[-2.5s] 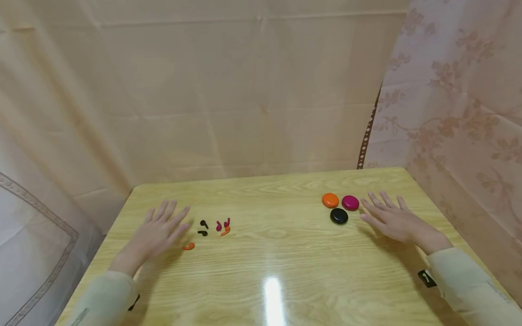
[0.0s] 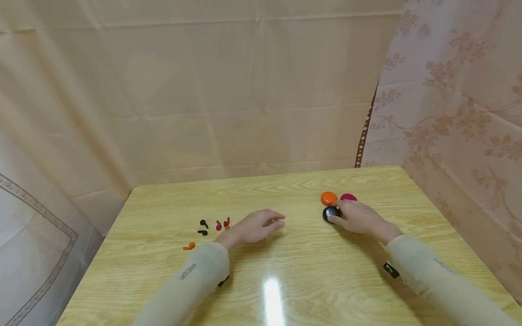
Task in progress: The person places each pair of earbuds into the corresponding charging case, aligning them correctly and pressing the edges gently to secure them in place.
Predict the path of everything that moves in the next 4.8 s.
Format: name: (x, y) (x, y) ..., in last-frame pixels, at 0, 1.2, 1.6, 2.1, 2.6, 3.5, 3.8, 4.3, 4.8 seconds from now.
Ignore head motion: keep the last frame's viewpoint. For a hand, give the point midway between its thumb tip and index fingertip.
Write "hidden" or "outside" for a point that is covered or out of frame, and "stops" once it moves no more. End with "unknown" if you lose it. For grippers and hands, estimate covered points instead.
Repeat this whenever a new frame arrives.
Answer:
black charging case: (331, 214) (294, 225) (295, 225) (292, 226) (282, 224) (281, 221) stops
left hand: (285, 220) (293, 227) (291, 229) (289, 229) (281, 228) (279, 226) stops
right hand: (332, 216) (294, 232) (295, 231) (292, 232) (283, 229) (283, 226) (282, 226) stops

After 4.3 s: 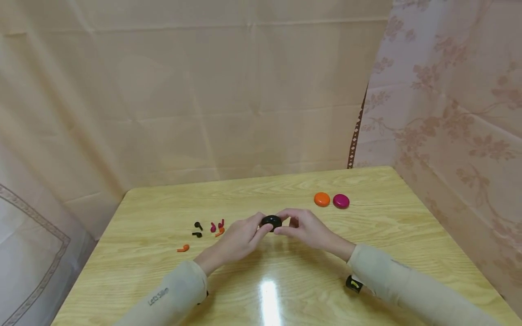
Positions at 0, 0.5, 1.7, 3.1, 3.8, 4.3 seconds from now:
left hand: (268, 228) (269, 226) (267, 216) (239, 219) (205, 218) (201, 226)

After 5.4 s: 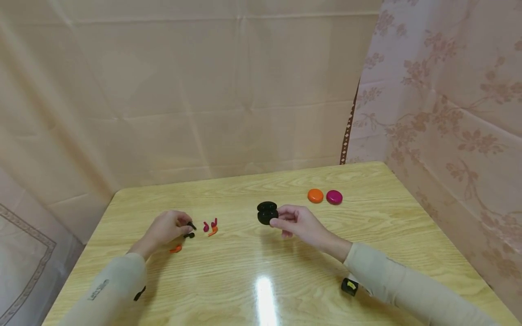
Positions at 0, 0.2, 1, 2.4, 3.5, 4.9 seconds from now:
black earbud: (191, 225) (191, 225) (191, 225) (192, 219) (209, 221) (241, 222)
left hand: (193, 227) (193, 228) (193, 228) (192, 222) (211, 223) (243, 223)

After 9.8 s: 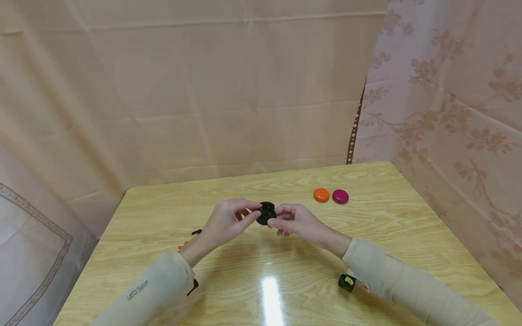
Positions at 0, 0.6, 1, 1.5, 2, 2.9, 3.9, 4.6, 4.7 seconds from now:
left hand: (262, 212) (262, 210) (262, 210) (262, 210) (262, 211) (217, 219) (203, 236) stops

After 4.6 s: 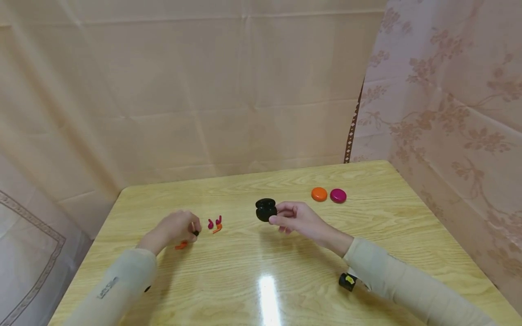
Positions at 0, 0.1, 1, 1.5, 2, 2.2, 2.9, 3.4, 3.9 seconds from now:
black earbud: (196, 233) (196, 233) (195, 233) (195, 233) (195, 233) (195, 232) (196, 230) (201, 230) (211, 228)
left hand: (198, 237) (198, 237) (198, 237) (198, 238) (198, 237) (198, 237) (201, 235) (205, 233) (215, 232)

